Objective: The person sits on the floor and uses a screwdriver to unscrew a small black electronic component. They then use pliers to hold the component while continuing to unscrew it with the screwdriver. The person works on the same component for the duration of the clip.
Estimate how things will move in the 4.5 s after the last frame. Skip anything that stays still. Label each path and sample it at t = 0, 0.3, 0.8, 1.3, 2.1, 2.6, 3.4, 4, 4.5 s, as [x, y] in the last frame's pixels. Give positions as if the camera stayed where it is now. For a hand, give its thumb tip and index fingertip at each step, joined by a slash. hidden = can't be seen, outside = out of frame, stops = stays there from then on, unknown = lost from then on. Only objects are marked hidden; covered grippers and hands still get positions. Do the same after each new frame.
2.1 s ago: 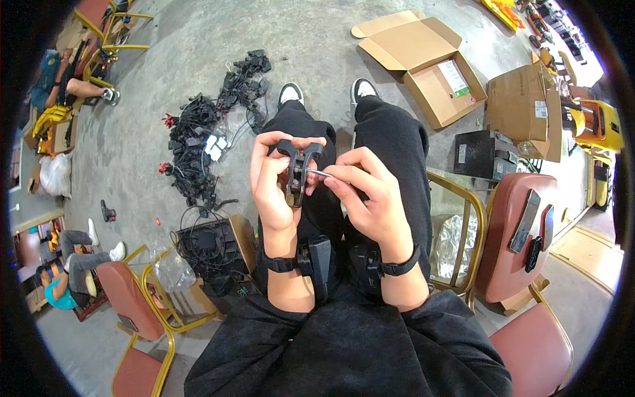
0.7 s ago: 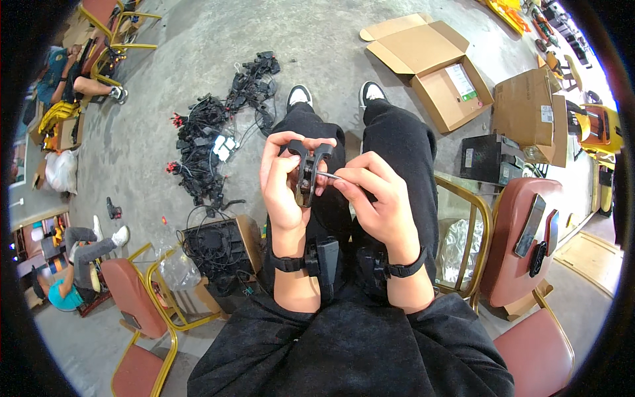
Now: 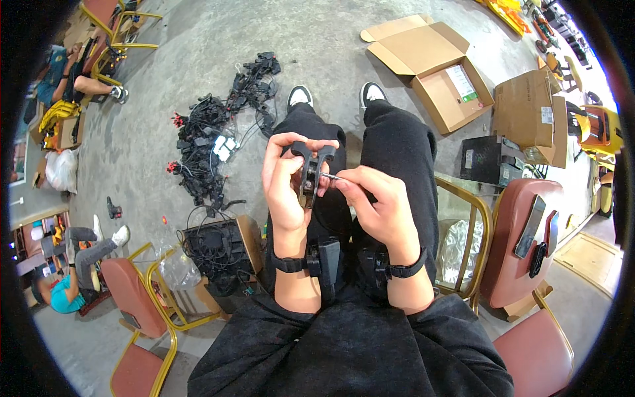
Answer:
metal L-shaped screwdriver key: [332, 177] [332, 177] [333, 178] [332, 179] [364, 154] [368, 149] [337, 178] [336, 176] [329, 182]
left hand: [292, 155]/[300, 136] [293, 156]/[299, 138] [291, 156]/[300, 138] [291, 155]/[302, 139] [289, 155]/[301, 137] [290, 157]/[299, 141] [297, 160]/[304, 139] [280, 160]/[291, 139] [286, 161]/[297, 138]
right hand: [337, 185]/[336, 179] [337, 187]/[336, 178] [338, 186]/[337, 180] [334, 187]/[334, 175] [333, 192]/[336, 179] [335, 191]/[337, 178] [343, 185]/[336, 196] [338, 186]/[335, 179] [336, 185]/[329, 186]

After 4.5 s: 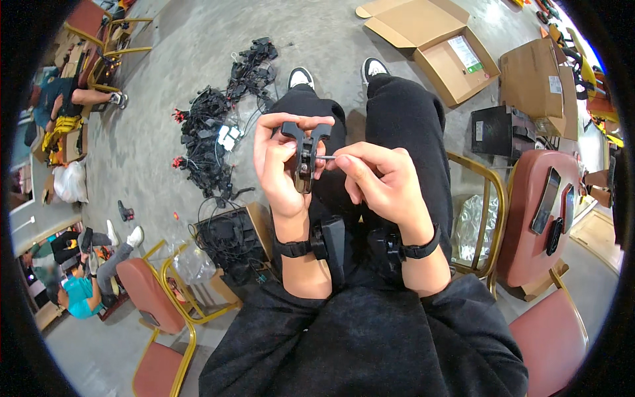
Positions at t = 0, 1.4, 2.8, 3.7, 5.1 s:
black plastic component: [306, 156] [362, 149] [419, 153] [406, 139] [372, 158]
metal L-shaped screwdriver key: [328, 158] hidden [387, 174] [375, 168] [404, 160]
green and yellow handled pliers: hidden [235, 233] [305, 206] [199, 162] [328, 176]
left hand: [281, 140]/[291, 115] [349, 168]/[344, 134] [303, 212]/[292, 200] [191, 202]/[200, 182] [335, 201]/[339, 173]
right hand: [336, 160]/[329, 163] [369, 188]/[366, 145] [437, 153]/[407, 125] [425, 129]/[390, 127] [348, 182]/[373, 162]

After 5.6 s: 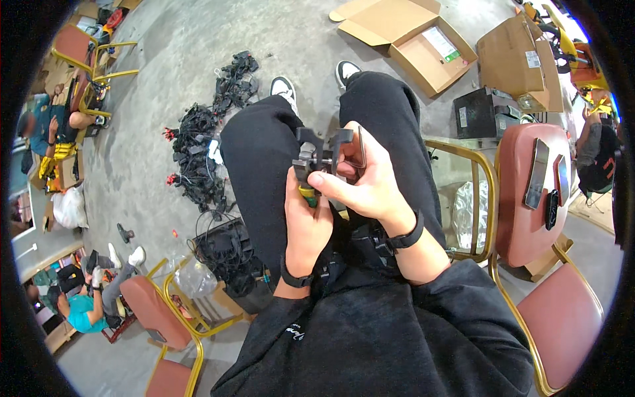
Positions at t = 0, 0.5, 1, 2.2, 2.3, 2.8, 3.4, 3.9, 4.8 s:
black plastic component: [325, 156] [324, 171] [320, 173] [247, 185] [249, 185] [280, 177] [295, 173] [292, 168] [288, 152]
metal L-shaped screwdriver key: [361, 151] [369, 155] [368, 154] [338, 143] [336, 147] [309, 170] [309, 169] [306, 164] [298, 155]
green and yellow handled pliers: [308, 187] [310, 190] [305, 188] [236, 216] [237, 217] [273, 219] [278, 205] [274, 188] [273, 180]
left hand: [320, 191]/[309, 162] [328, 189]/[316, 163] [325, 191]/[311, 165] [273, 212]/[266, 196] [270, 213]/[265, 197] [256, 208]/[287, 202] [267, 203]/[289, 196] [271, 194]/[286, 203] [264, 182]/[285, 196]
right hand: [307, 182]/[325, 155] [324, 177]/[332, 162] [317, 183]/[338, 166] [340, 151]/[325, 160] [337, 154]/[326, 168] [318, 171]/[319, 194] [314, 166]/[309, 194] [310, 161]/[307, 190] [307, 150]/[309, 180]

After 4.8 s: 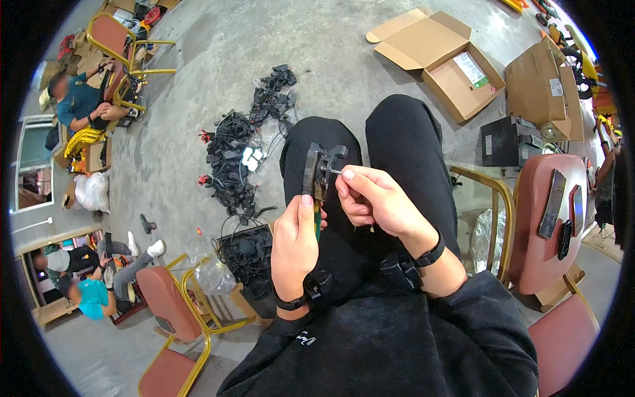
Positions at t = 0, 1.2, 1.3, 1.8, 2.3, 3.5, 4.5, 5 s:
left hand: [304, 194]/[320, 208] [295, 176]/[317, 193] [300, 178]/[319, 196] [325, 190]/[318, 201] [329, 199]/[314, 200] [324, 198]/[314, 201] [326, 197]/[314, 199] [320, 197]/[315, 199]
right hand: [346, 169]/[346, 196] [338, 161]/[332, 184] [339, 161]/[334, 184] [343, 161]/[336, 186] [341, 167]/[341, 179] [337, 173]/[342, 176] [340, 170]/[347, 175] [340, 164]/[336, 184]

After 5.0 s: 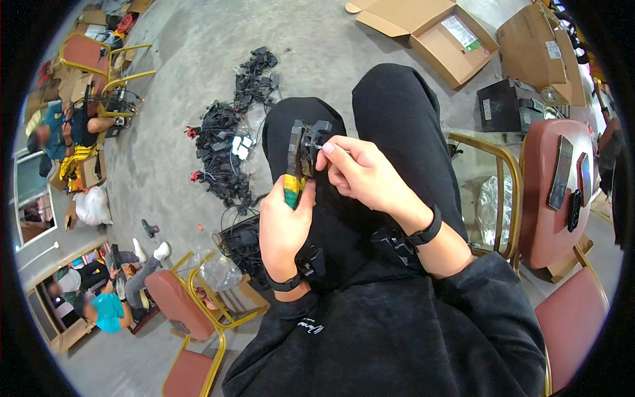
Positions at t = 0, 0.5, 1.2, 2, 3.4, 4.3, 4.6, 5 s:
metal L-shaped screwdriver key: [320, 147] [325, 149] [349, 186] [320, 148] [344, 151] [334, 151] [341, 151] [319, 150]
right hand: [323, 146]/[321, 169] [320, 155]/[329, 156] [328, 141]/[322, 166] [324, 144]/[323, 169] [325, 150]/[324, 165] [323, 152]/[329, 154] [322, 150]/[321, 167] [324, 146]/[322, 172]

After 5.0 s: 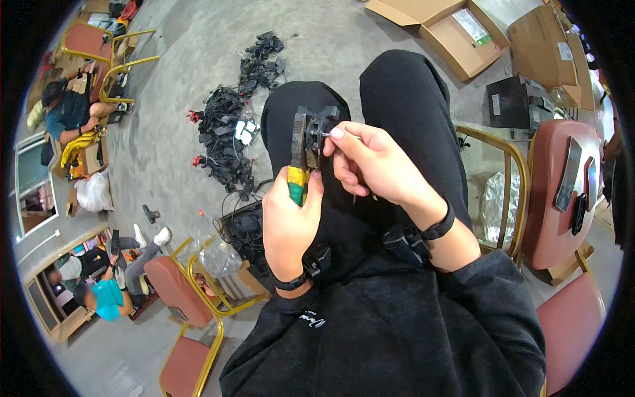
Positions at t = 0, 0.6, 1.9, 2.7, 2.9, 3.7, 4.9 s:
black plastic component: [317, 133] [318, 136] [319, 131] [320, 129] [316, 129] [325, 130] [334, 127]
metal L-shaped screwdriver key: [326, 134] [348, 144] [343, 138] [356, 167] [326, 131] [331, 132] [360, 188]
green and yellow handled pliers: [297, 167] [296, 168] [299, 162] [298, 162] [296, 161] [302, 161] [310, 156]
right hand: [331, 130]/[328, 157] [330, 140]/[330, 161] [331, 138]/[334, 145] [339, 123]/[328, 147] [334, 127]/[326, 151] [334, 129]/[330, 151] [340, 129]/[338, 146]

